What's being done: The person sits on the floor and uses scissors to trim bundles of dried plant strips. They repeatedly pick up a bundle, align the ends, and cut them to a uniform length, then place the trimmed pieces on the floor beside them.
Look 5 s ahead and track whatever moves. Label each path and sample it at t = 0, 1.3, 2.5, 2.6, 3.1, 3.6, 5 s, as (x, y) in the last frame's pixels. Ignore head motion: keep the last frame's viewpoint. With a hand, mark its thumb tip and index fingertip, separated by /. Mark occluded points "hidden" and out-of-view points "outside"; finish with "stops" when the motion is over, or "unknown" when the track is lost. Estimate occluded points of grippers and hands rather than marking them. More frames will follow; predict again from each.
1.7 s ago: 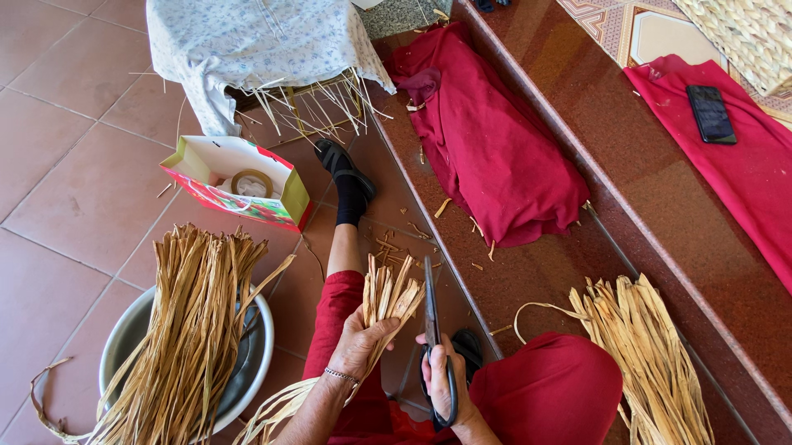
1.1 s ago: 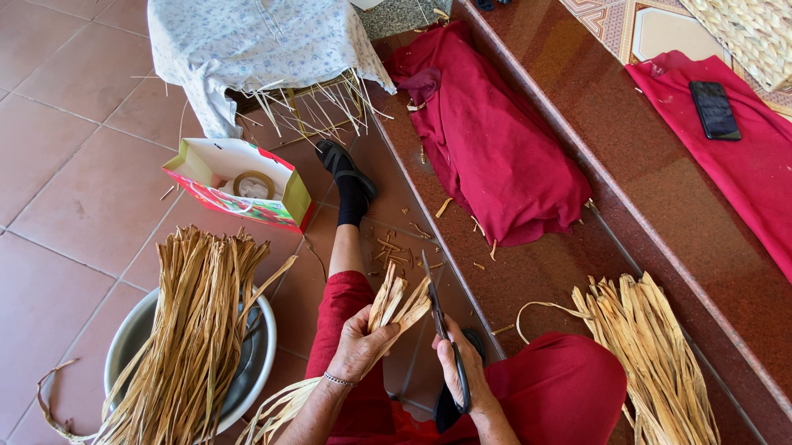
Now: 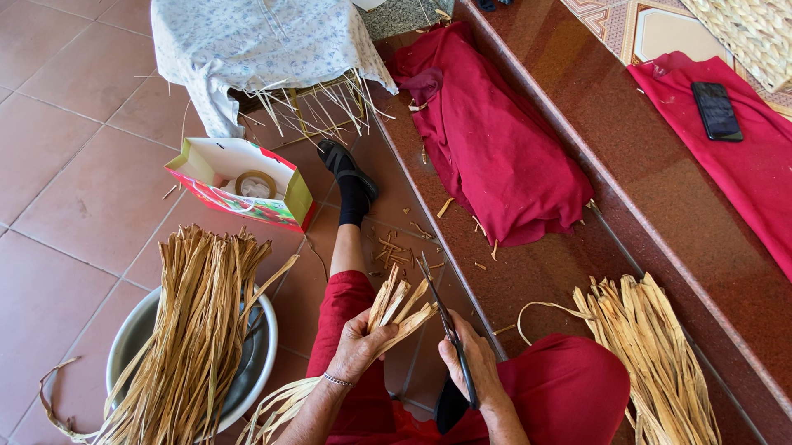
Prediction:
black-handled scissors: (450, 331) (426, 345) (432, 346) (420, 346) stops
left hand: (395, 327)/(396, 320) (387, 318)/(388, 314) (383, 314)/(388, 314) (380, 310)/(387, 311) (384, 313)/(390, 318) stops
right hand: (444, 340)/(449, 312) (431, 346)/(415, 328) (442, 349)/(414, 336) (432, 347)/(405, 337) (425, 347)/(415, 326) (427, 343)/(410, 348) (425, 344)/(417, 334)

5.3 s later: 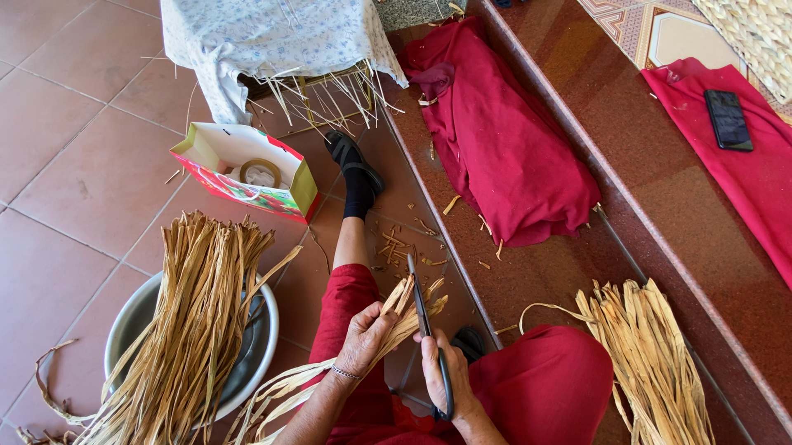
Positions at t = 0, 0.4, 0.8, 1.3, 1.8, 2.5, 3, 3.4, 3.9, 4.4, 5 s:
black-handled scissors: (427, 335) (424, 337) (426, 333) (457, 323) (461, 316) (510, 318) (519, 333) (550, 312) (503, 300) (441, 328) (450, 341)
bundle of dried plant strips: (360, 344) (363, 343) (366, 346) (362, 345) (368, 360) (393, 338) (371, 318) (340, 288) (299, 319) (313, 302) (359, 310)
left hand: (392, 312)/(397, 320) (394, 306)/(395, 305) (398, 312)/(396, 310) (396, 311)/(395, 304) (418, 335)/(420, 329) (331, 306)/(346, 301) (252, 267)/(270, 262) (199, 232)/(220, 224) (219, 222)/(238, 233) (326, 288)/(338, 278) (376, 292)/(388, 277)
right hand: (430, 337)/(418, 335) (423, 342)/(419, 321) (422, 338)/(424, 322) (455, 320)/(440, 313) (430, 317)/(441, 294) (480, 315)/(494, 298) (494, 311)/(507, 302) (498, 292)/(509, 290) (484, 285)/(491, 289) (439, 340)/(430, 307) (450, 348)/(443, 330)

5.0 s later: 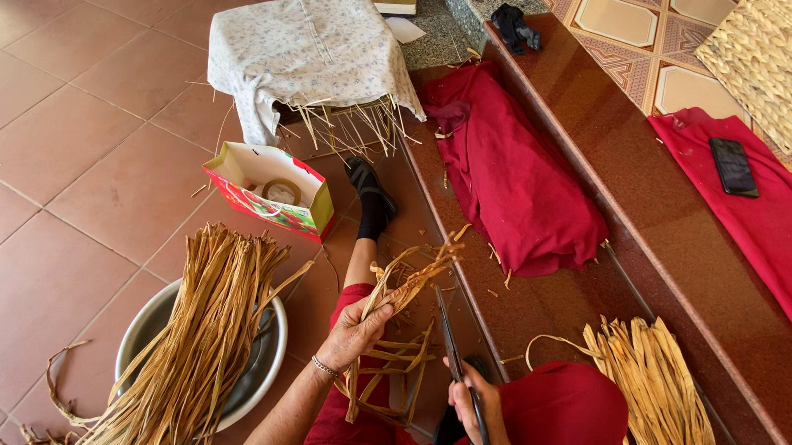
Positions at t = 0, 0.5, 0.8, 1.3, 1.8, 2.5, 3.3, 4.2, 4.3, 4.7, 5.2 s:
black-handled scissors: (455, 366) (449, 375) (447, 372) (446, 371) (443, 376) (451, 384) (467, 378) (460, 379) (448, 385) (435, 382) (452, 375)
bundle of dried plant strips: (369, 328) (376, 334) (378, 339) (378, 339) (378, 344) (375, 343) (371, 342) (372, 344) (371, 339) (370, 341) (372, 356)
left hand: (386, 310)/(398, 297) (397, 323)/(409, 311) (395, 325)/(411, 319) (391, 323)/(394, 338) (396, 327)/(404, 339) (388, 334)/(398, 331) (378, 324)/(384, 330) (372, 321)/(389, 318) (368, 315)/(388, 312) (357, 324)/(382, 322) (363, 350)/(388, 356)
right hand: (456, 372)/(449, 355) (468, 383)/(436, 363) (455, 387)/(439, 358) (457, 389)/(438, 363) (445, 390)/(436, 376) (470, 394)/(435, 375) (477, 388)/(449, 377) (472, 380)/(442, 374) (466, 383)/(430, 382) (458, 376)/(415, 377) (472, 372)/(435, 373)

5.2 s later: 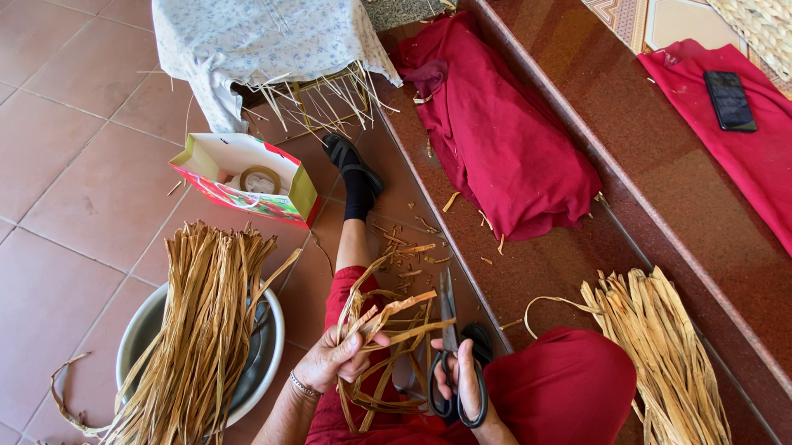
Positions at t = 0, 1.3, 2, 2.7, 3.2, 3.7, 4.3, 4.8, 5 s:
black-handled scissors: (452, 349) (408, 372) (457, 305) (497, 259) stops
bundle of dried plant strips: (368, 340) (358, 340) (362, 331) (341, 320) (397, 251) (704, 291) outside outside hidden
left hand: (357, 336)/(384, 338) (319, 329)/(360, 359) (340, 352)/(369, 315) (330, 288)/(346, 299) (418, 250)/(428, 263) (449, 279)/(452, 241) (406, 284)/(413, 281) (405, 289)/(410, 288) (412, 294)/(416, 294)
right hand: (471, 342)/(436, 347) (436, 361)/(389, 370) (442, 290)/(449, 301) (488, 271)/(505, 246) (397, 334)/(406, 291) (763, 303)/(740, 297) outside outside outside

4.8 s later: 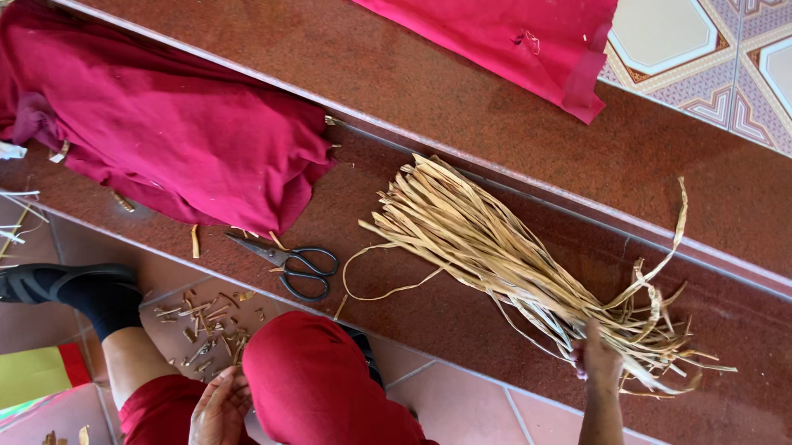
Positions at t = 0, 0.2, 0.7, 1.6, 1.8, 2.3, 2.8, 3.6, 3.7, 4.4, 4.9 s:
left hand: (228, 363)/(236, 353) (238, 362)/(248, 352) (236, 363)/(245, 352) outside outside outside outside outside outside outside/(176, 428) (185, 429)/(191, 409)
right hand: (588, 314)/(574, 338) (520, 304)/(525, 311) (448, 246)/(451, 234) (270, 291)/(276, 290) (217, 342)/(218, 339) (199, 395)/(194, 389) (209, 428)/(208, 421) outside/(199, 440) outside/(185, 444) outside outside/(213, 441)

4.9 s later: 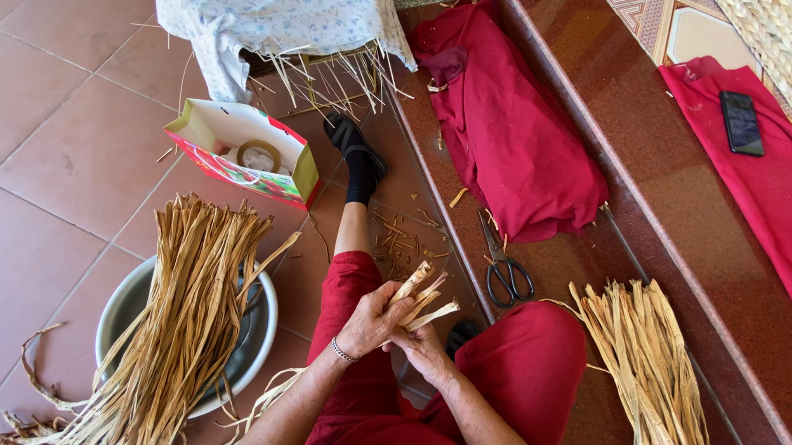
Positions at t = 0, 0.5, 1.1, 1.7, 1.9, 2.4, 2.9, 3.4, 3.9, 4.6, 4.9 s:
black-handled scissors: (501, 262) (501, 262) (501, 262) (497, 255) (498, 260) (497, 264) (464, 286) (441, 326) (442, 325) (431, 328) (433, 326)
bundle of dried plant strips: (369, 331) (365, 331) (366, 329) (372, 333) (366, 337) (369, 314) (355, 314) (362, 323) stops
left hand: (410, 299)/(413, 291) (412, 320)/(411, 310) (416, 313)/(409, 305) (428, 314)/(418, 291) (428, 340)/(418, 311) (406, 295)/(411, 287) (394, 291)/(391, 287) (401, 302)/(401, 291) stops
right hand: (384, 324)/(380, 320) (388, 327)/(384, 321) (385, 342)/(382, 321) (493, 267)/(510, 251) (491, 269)/(514, 248) (491, 270)/(518, 256) (477, 293)/(448, 274) (456, 337)/(431, 299) (439, 331)/(431, 309) (442, 343)/(426, 308) (437, 339)/(428, 311)

